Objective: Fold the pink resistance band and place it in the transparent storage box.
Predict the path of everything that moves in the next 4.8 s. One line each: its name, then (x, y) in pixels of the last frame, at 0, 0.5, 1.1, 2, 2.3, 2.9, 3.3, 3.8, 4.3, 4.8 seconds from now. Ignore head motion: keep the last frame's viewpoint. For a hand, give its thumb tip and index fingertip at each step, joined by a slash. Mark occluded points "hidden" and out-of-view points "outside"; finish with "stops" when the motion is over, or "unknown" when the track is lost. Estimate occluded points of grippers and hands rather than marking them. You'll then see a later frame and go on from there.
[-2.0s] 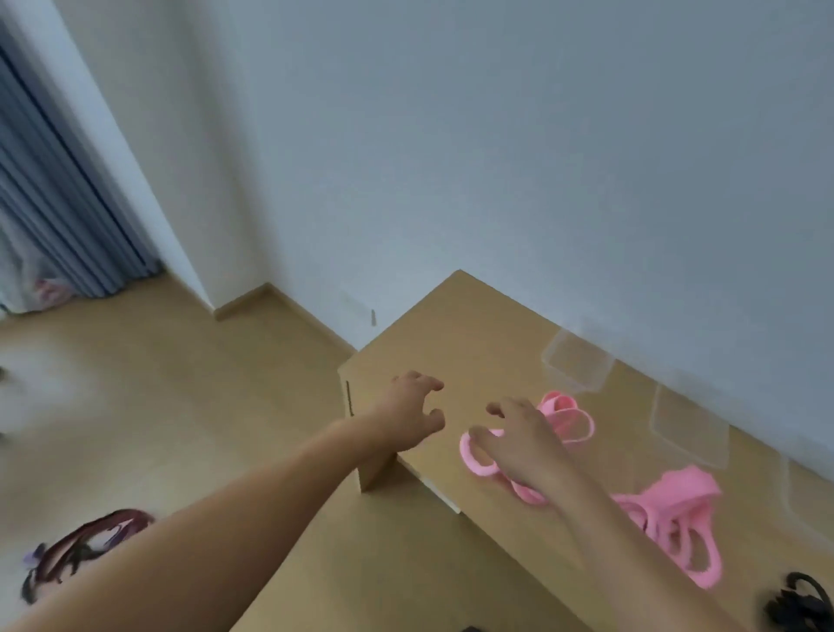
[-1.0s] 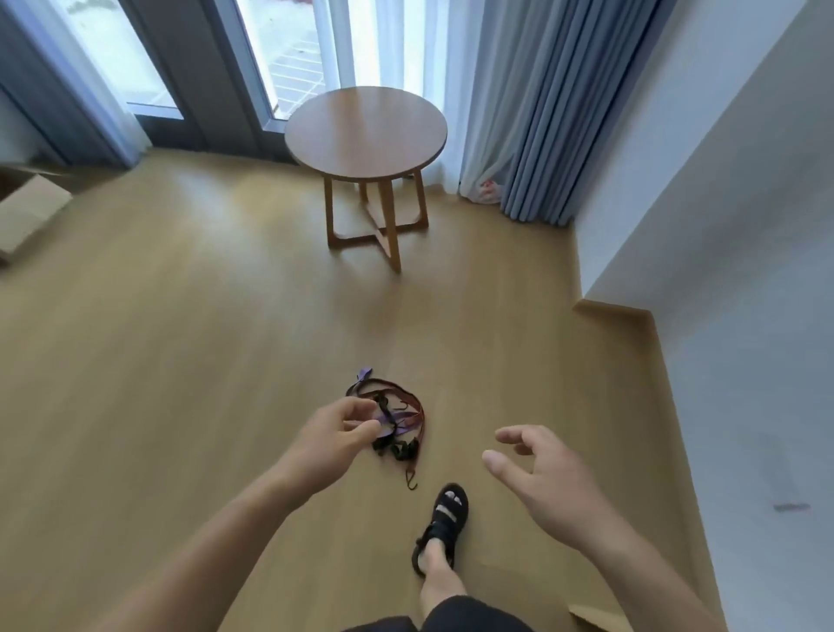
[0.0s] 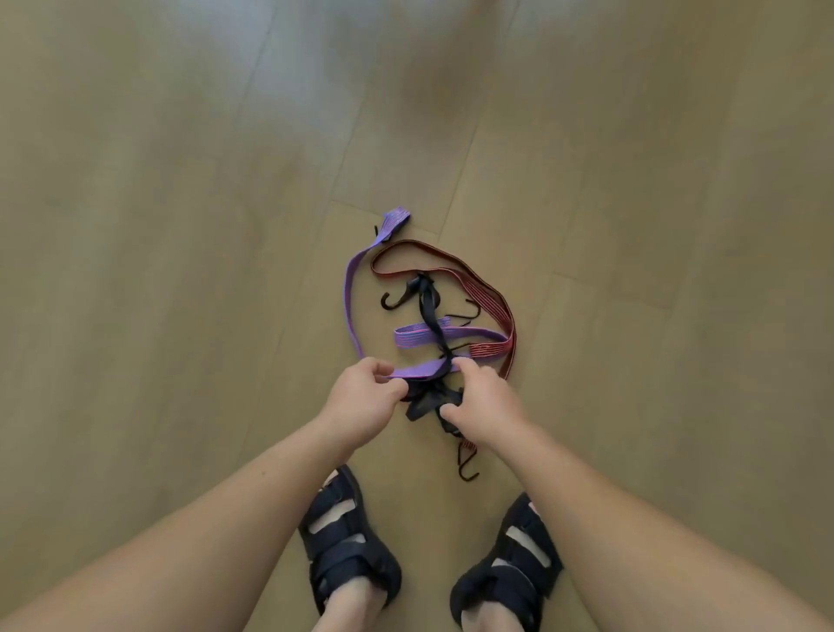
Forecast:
black hooked strap bundle: (431, 391) (431, 345) (408, 338) hidden hidden hidden hidden hidden hidden hidden
purple and red bungee cords: (443, 326) (443, 326) (460, 326) hidden hidden hidden hidden hidden hidden hidden
left hand: (397, 384)/(394, 370) (398, 379)/(391, 340) (392, 339)/(396, 336) unknown
right hand: (443, 406)/(453, 360) (443, 356)/(446, 359) (473, 283)/(473, 291) unknown

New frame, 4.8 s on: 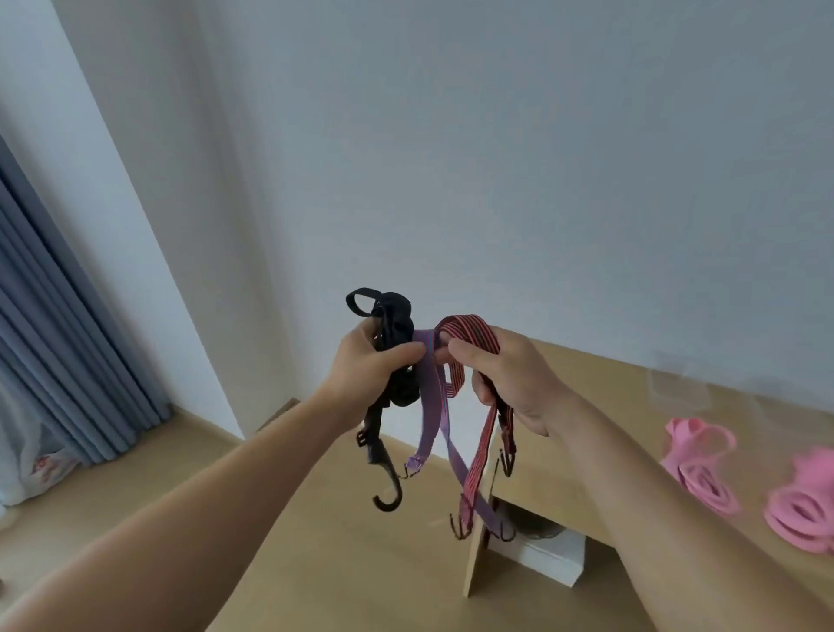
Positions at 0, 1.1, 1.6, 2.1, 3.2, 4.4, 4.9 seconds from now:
black hooked strap bundle: (394, 354) (431, 336) (500, 350) (620, 341) outside outside outside
purple and red bungee cords: (453, 378) (513, 398) (536, 435) (642, 449) outside outside outside
left hand: (422, 352)/(409, 338) (448, 338)/(436, 333) (508, 406)/(515, 372) (647, 362)/(638, 350) outside outside outside
right hand: (449, 342)/(448, 355) (502, 384)/(507, 378) (521, 387)/(530, 375) (644, 460)/(652, 467) outside outside outside

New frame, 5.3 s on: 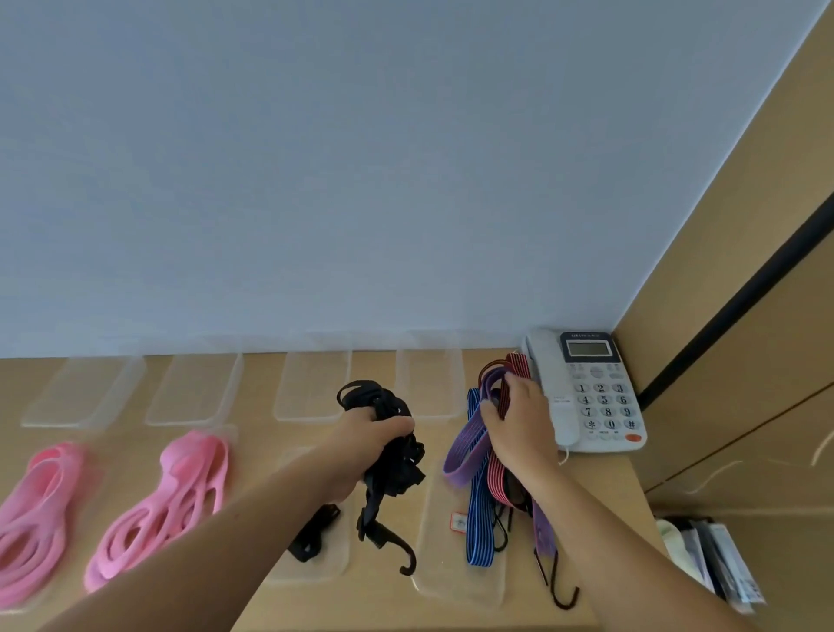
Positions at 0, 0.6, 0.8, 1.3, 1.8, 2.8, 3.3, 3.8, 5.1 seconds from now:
black hooked strap bundle: (390, 453) (296, 463) (296, 452) (322, 451) (339, 473) (330, 468) stops
purple and red bungee cords: (498, 443) (508, 420) stops
pink resistance band: (33, 519) (33, 519) (33, 519) (33, 519) (33, 519) (33, 519) (33, 519) (33, 519) outside
left hand: (412, 422)/(406, 430) (314, 413)/(328, 429) (280, 440)/(303, 442) (280, 457)/(288, 456) (300, 471)/(310, 445) (147, 466)/(162, 426) outside outside outside
right hand: (487, 400)/(508, 376) (290, 451)/(305, 415) (296, 453)/(297, 426) (329, 453)/(331, 456) (327, 481)/(349, 490) (230, 455)/(253, 433) outside/(6, 512) (47, 480)/(92, 464) outside

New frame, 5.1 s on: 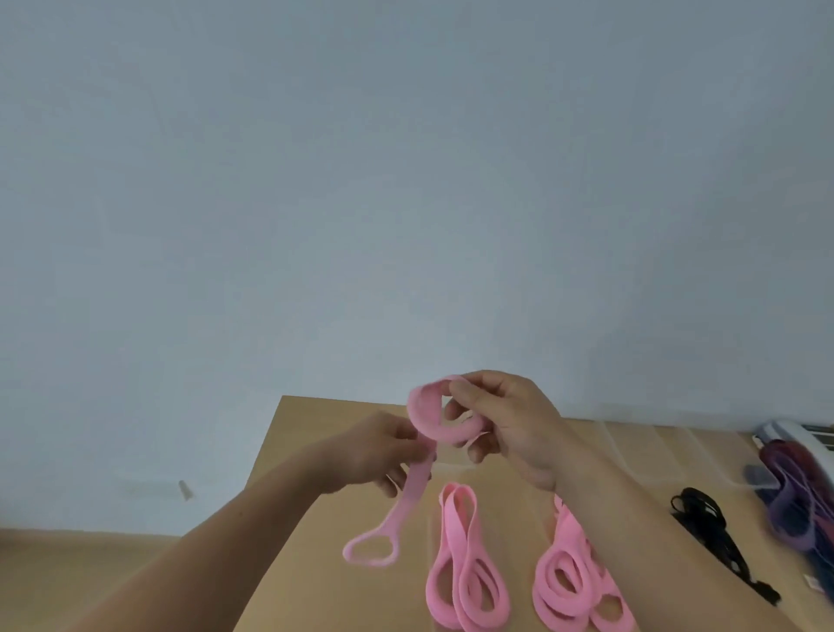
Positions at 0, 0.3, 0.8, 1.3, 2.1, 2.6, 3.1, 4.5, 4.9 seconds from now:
pink resistance band: (420, 456) (424, 450) (454, 438) (486, 459) (504, 453) (486, 454) (493, 461) (481, 455) (474, 446)
left hand: (424, 453)/(426, 466) (428, 450)/(435, 395) (443, 404)/(457, 415) (477, 397)/(485, 407) (500, 392)/(507, 401) (484, 394)/(483, 403) (492, 412)/(488, 426) (482, 405)/(476, 408) (477, 416)/(468, 403)
right hand: (451, 383)/(439, 398) (428, 390)/(424, 421) (468, 360)/(454, 359) (492, 344)/(485, 368) (486, 368)/(490, 363) (496, 378)/(492, 396) (486, 400)/(489, 398) (483, 408)/(485, 396) (487, 408)/(479, 409)

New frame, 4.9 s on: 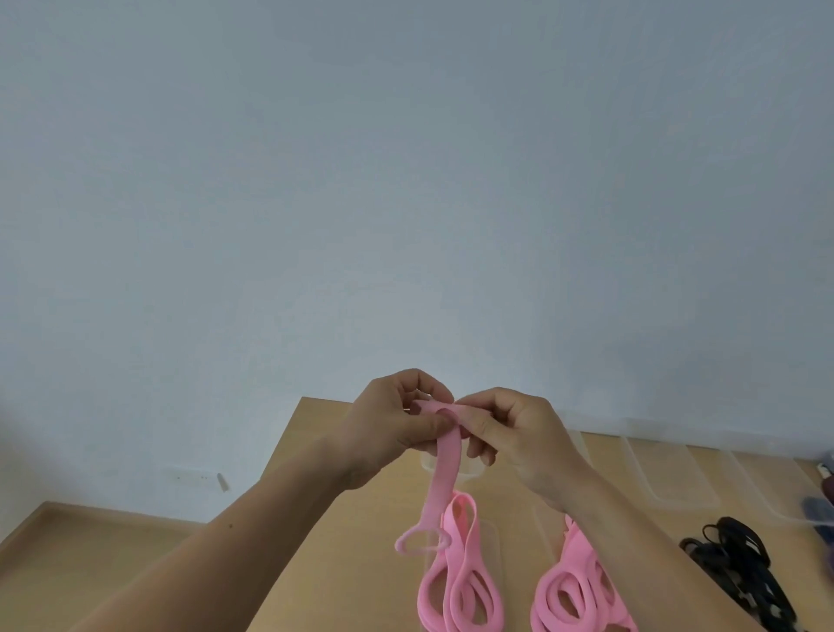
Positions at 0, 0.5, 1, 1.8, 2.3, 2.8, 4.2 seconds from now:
pink resistance band: (447, 450) (461, 459) (450, 435) (461, 445) (459, 467) (458, 450) (466, 468)
left hand: (448, 420)/(442, 407) (462, 413)/(459, 420) (451, 426)/(442, 395) (468, 429)/(455, 415) (465, 443)/(459, 444) (464, 435)/(452, 429) (473, 447)/(460, 431)
right hand: (457, 412)/(451, 413) (462, 414)/(459, 405) (454, 414)/(457, 414) (471, 424)/(475, 418) (470, 425)/(469, 411) (463, 442)/(470, 421) (469, 428)/(470, 436)

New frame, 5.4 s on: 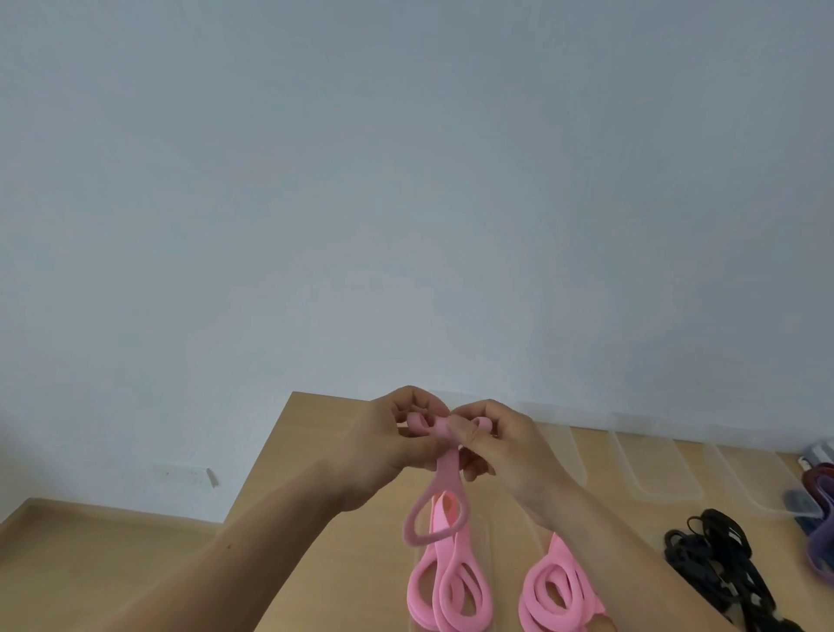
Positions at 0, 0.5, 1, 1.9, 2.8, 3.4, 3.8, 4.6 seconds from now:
pink resistance band: (444, 459) (443, 467) (445, 457) (448, 450) (469, 462) (455, 448) (440, 415) (434, 422)
left hand: (450, 444)/(440, 420) (440, 437)/(442, 452) (449, 451)/(442, 423) (445, 468)/(444, 444) (456, 449)/(460, 479) (438, 438)/(446, 455) (417, 416)/(413, 416) (419, 416)/(421, 429)
right hand: (448, 421)/(447, 425) (436, 450)/(444, 413) (457, 429)/(448, 451) (451, 461)/(455, 434) (465, 467)/(465, 444) (464, 466)/(464, 446) (446, 427)/(449, 415) (448, 425)/(440, 414)

